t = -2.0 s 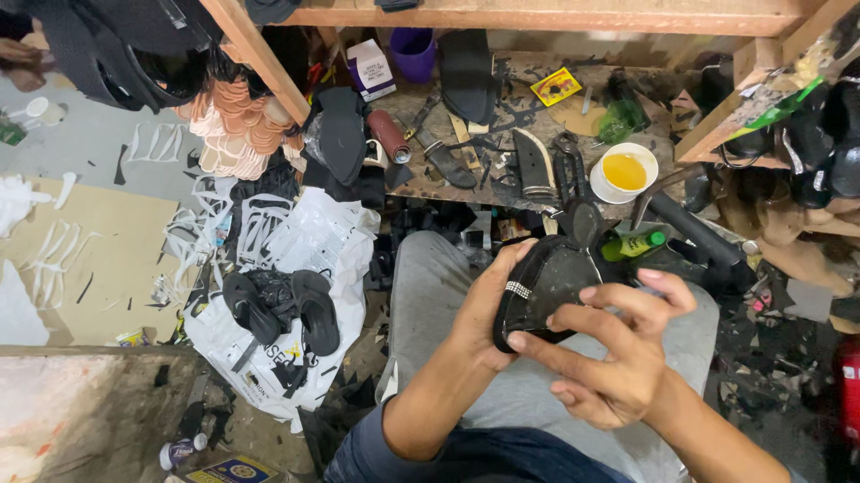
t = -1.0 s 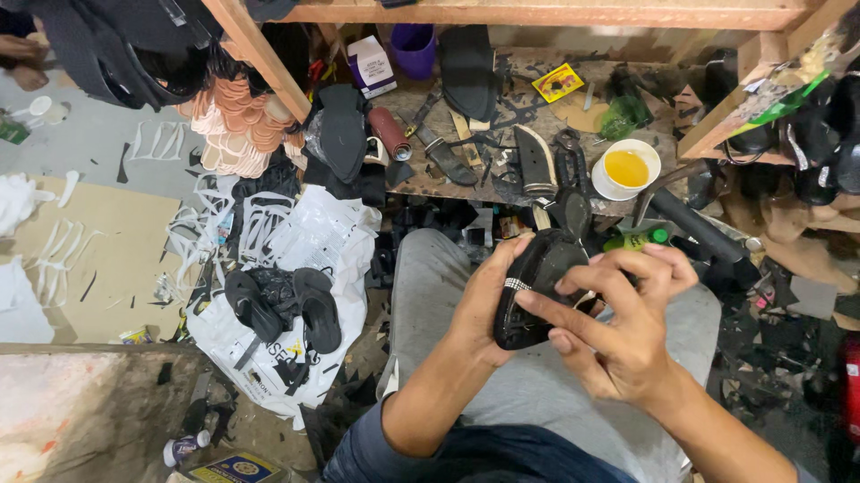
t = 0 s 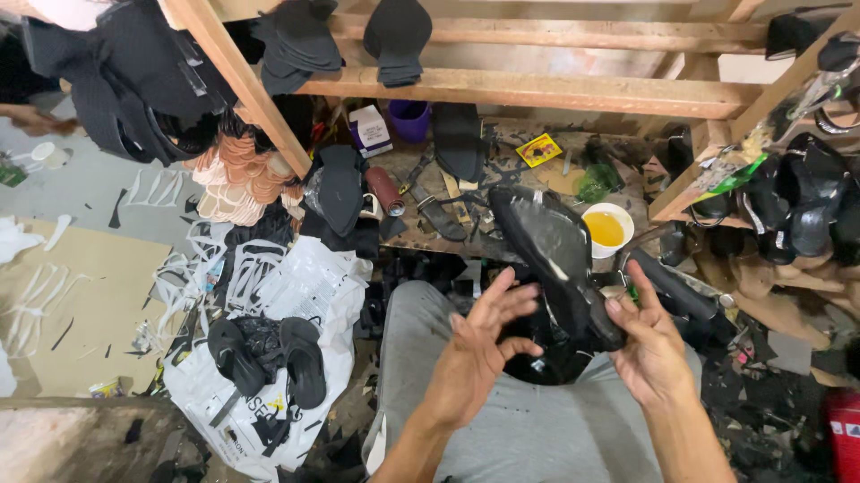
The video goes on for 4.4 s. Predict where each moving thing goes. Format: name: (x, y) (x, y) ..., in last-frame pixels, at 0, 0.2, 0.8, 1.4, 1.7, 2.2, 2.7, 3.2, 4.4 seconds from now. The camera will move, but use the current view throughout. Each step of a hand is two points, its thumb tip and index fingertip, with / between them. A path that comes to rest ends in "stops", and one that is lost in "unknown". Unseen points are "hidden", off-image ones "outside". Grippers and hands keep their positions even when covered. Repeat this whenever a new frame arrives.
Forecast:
black pointed-toe sandal: (556, 263) (556, 265) (490, 300) (444, 326) (479, 343) (515, 353) (512, 355) (514, 371) (516, 379)
left hand: (453, 312)/(512, 270) (508, 294)/(484, 251) (457, 297)/(441, 233) (399, 344)/(418, 246) (455, 384)/(448, 263) (522, 414)/(494, 287) (523, 418)/(495, 291) (516, 422)/(502, 290) (498, 416)/(504, 291)
right hand: (614, 311)/(627, 263) (602, 317)/(615, 275) (534, 368)/(593, 281) (591, 241)/(604, 215) (584, 232)/(603, 235) (623, 365)/(529, 291) (541, 369)/(524, 283) (542, 364)/(538, 288) (537, 399)/(513, 347)

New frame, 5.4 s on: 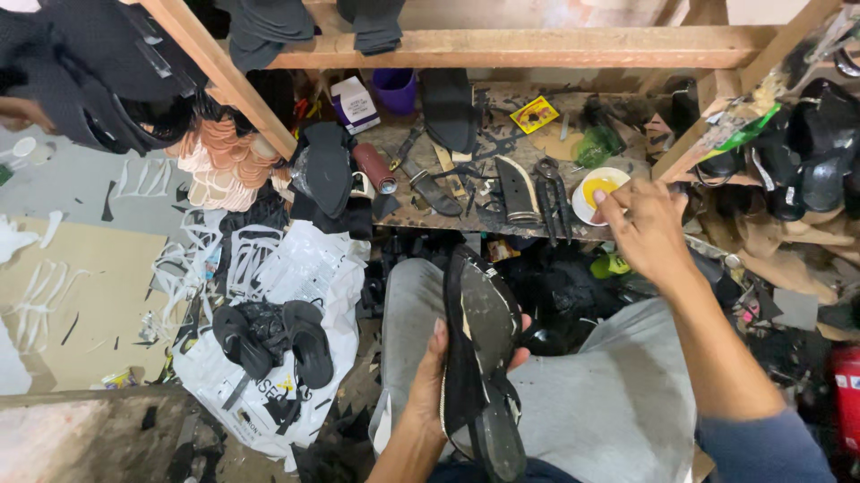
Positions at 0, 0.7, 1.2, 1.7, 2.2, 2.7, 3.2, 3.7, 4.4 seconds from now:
black pointed-toe sandal: (484, 360) (505, 351) (506, 352) (512, 356) (516, 357) (488, 353) (493, 342) (509, 347) (505, 348)
left hand: (432, 325)/(496, 304) (474, 345)/(518, 324) (480, 331)/(514, 317) (479, 337)/(519, 318) (478, 305)/(534, 307) (454, 339)/(472, 331) (459, 315)/(478, 316) (484, 320)/(502, 315) (479, 322)/(496, 317)
right hand: (590, 194)/(592, 212) (559, 357)/(524, 270) (554, 389)/(518, 296) (550, 394)/(517, 312) (548, 301)/(569, 187) (590, 185)/(598, 163) (595, 195)/(581, 212) (551, 315)/(521, 261) (557, 345)/(516, 286)

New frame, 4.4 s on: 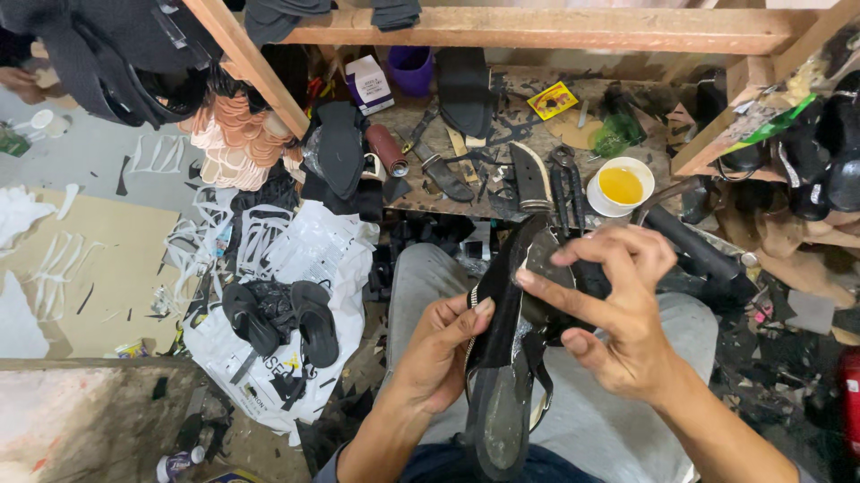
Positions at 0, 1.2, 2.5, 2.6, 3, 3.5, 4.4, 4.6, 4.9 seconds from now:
black pointed-toe sandal: (512, 335) (516, 330) (473, 299) (479, 295) (506, 279) (508, 283) (511, 278) stops
left hand: (487, 308)/(504, 304) (480, 297)/(496, 295) (437, 276)/(478, 272) (446, 275)/(483, 269) (464, 261)/(498, 256) (462, 260)/(498, 261) (463, 254)/(497, 259) (467, 252)/(503, 261) (470, 253)/(506, 262)
right hand: (566, 333)/(527, 273) (535, 382)/(515, 329) (599, 190)/(613, 197) (600, 216)/(587, 217) (506, 348)/(506, 269) (510, 339)/(508, 272) (505, 386)/(487, 317) (508, 387)/(489, 322) (507, 404)/(482, 339)

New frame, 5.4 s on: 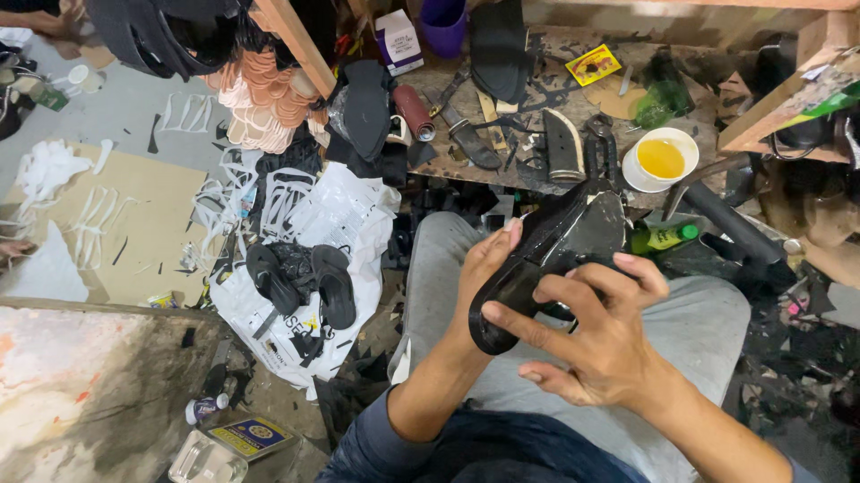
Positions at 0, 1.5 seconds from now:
black pointed-toe sandal: (544, 262) (452, 263)
left hand: (530, 251)/(529, 223) (396, 204)/(435, 181)
right hand: (517, 376)/(493, 320) (598, 219)/(604, 158)

